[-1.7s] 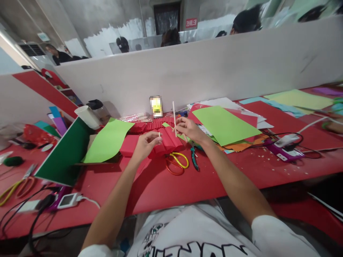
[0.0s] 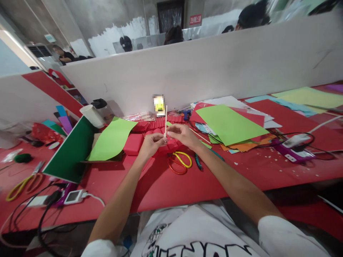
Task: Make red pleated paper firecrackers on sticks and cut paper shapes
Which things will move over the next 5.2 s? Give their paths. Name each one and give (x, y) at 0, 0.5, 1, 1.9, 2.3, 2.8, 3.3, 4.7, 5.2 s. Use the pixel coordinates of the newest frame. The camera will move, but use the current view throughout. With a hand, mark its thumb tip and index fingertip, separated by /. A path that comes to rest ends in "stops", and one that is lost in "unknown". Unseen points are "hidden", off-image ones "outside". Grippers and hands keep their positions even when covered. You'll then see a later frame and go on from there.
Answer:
long white stick: (166, 122) (154, 119) (155, 122) (167, 126) (168, 126) (169, 128) (169, 128) (162, 129) (163, 129)
short white stick piece: (164, 136) (155, 133) (156, 134) (163, 141) (164, 141) (164, 141) (164, 141) (146, 160) (146, 160)
teal-handled cutting pliers: (202, 154) (199, 151) (192, 148) (177, 139) (177, 140) (178, 140) (177, 139) (170, 144) (170, 143)
left hand: (170, 139)/(166, 140) (160, 133)/(157, 135) (160, 135)/(157, 136) (168, 144)/(165, 145) (167, 145)/(165, 146) (167, 145)/(164, 146) (167, 145)/(164, 146) (161, 145)/(166, 135) (160, 145)/(168, 135)
right hand: (168, 133)/(168, 132) (192, 155)/(201, 149) unknown

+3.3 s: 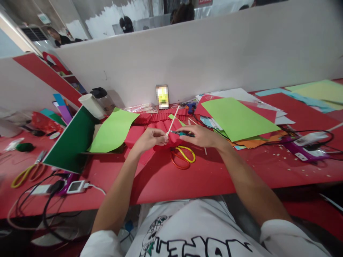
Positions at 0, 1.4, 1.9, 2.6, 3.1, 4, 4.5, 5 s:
long white stick: (173, 121) (165, 122) (167, 121) (168, 120) (170, 121) (169, 118) (153, 110) (159, 119)
short white stick piece: (167, 135) (147, 155) stops
teal-handled cutting pliers: (183, 133) (175, 138) (174, 137) (175, 136) (176, 137) (176, 133) (181, 126) (201, 140)
left hand: (170, 139)/(167, 140) (164, 139)/(170, 128) (163, 139)/(172, 128) (163, 139)/(173, 126) (163, 138)/(174, 127) (163, 135)/(172, 124) (157, 127)/(159, 116) (163, 129)/(165, 124)
right hand: (179, 138)/(173, 134) (170, 141)/(170, 138) (171, 141)/(174, 138) (172, 141)/(175, 137) (172, 141)/(175, 135) (171, 137)/(174, 130) (178, 130)/(181, 126) (197, 138)/(201, 137)

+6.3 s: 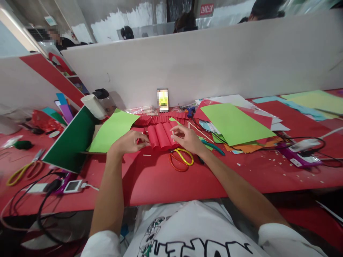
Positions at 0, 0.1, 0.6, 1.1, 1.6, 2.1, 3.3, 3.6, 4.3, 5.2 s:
long white stick: (145, 140) (145, 140) (147, 155) stops
short white stick piece: (173, 136) (173, 135) (172, 138) (171, 129) (169, 132) (168, 132) (165, 133) (165, 134) (166, 135) (158, 129)
left hand: (148, 144)/(149, 146) (149, 147)/(149, 149) (154, 147)/(165, 136) (157, 132)/(162, 130) (156, 132)/(161, 129) (157, 132)/(162, 130) (157, 132)/(162, 129) (157, 132)/(162, 129) (165, 137)/(167, 136) (160, 127)/(159, 132)
right hand: (171, 136)/(171, 134) (171, 137)/(173, 132) (169, 139)/(171, 140) (171, 133)/(169, 134) (170, 136)/(164, 137) (169, 137)/(163, 136) (168, 137)/(163, 136) (167, 138)/(164, 137) (166, 139)/(177, 136) (185, 129)/(186, 126)

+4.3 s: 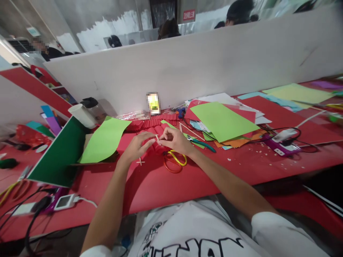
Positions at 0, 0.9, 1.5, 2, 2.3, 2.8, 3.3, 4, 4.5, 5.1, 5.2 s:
short white stick piece: (158, 139) (149, 133) (149, 133) (151, 134) (151, 134) (150, 134) (151, 134) (153, 135) (152, 133) (149, 131) (150, 131)
blue hot glue gun: (181, 112) (181, 112) (181, 112) (179, 111) (177, 110) (178, 110) (179, 108) (181, 107) (177, 99) (179, 107) (180, 114)
left hand: (156, 141)/(158, 140) (151, 132)/(150, 137) (151, 132)/(150, 137) (152, 134)/(151, 140) (152, 134)/(150, 140) (152, 134)/(150, 139) (153, 135)/(151, 141) (154, 136)/(152, 140) (154, 135)/(152, 139) (150, 133)/(151, 133) (150, 133)/(151, 134)
right hand: (157, 143)/(168, 139) (177, 131)/(178, 128) (181, 125)/(182, 125) (180, 113)/(183, 110) (178, 114)/(181, 111) (181, 116)/(182, 115) (181, 111)/(183, 107) (179, 112)/(183, 104) (180, 107)/(180, 104) (179, 119)/(183, 117) (178, 120)/(180, 124)

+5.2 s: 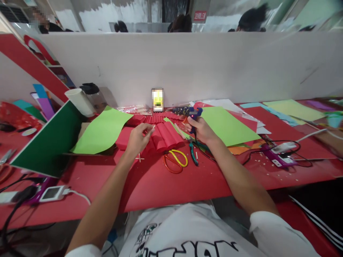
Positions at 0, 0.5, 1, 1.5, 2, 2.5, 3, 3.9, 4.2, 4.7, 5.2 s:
blue hot glue gun: (190, 113) (182, 122) (182, 122) (182, 122) (181, 123) (181, 123) (182, 122) (186, 128) (180, 138) (174, 142) (174, 141)
left hand: (154, 130)/(154, 130) (156, 132)/(156, 133) (156, 132)/(156, 132) (156, 131)/(156, 132) (156, 132)/(157, 132) (156, 132)/(155, 133) (156, 133)/(153, 132) (152, 126)/(144, 124) (151, 124)/(142, 124) stops
right hand: (186, 120)/(186, 123) (176, 126)/(182, 133) (176, 127)/(185, 135) (176, 127)/(186, 135) (176, 127)/(185, 135) (176, 127)/(186, 134) (176, 126)/(186, 135) (177, 132)/(182, 134) (172, 143)/(177, 141) (168, 145)/(176, 143) (168, 145)/(176, 143)

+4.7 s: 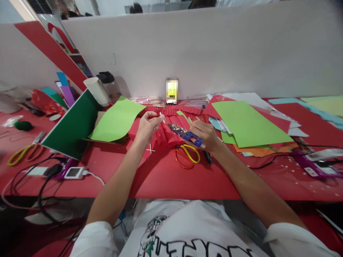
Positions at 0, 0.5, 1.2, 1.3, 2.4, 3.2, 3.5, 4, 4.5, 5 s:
red pleated paper strip: (167, 133) (167, 133) (167, 133) (167, 133) (167, 133) (167, 133) (167, 133) (167, 133) (169, 130) (165, 126)
blue hot glue gun: (188, 136) (188, 135) (186, 135) (186, 135) hidden (208, 118) (217, 111) (221, 117) (227, 119) (227, 119)

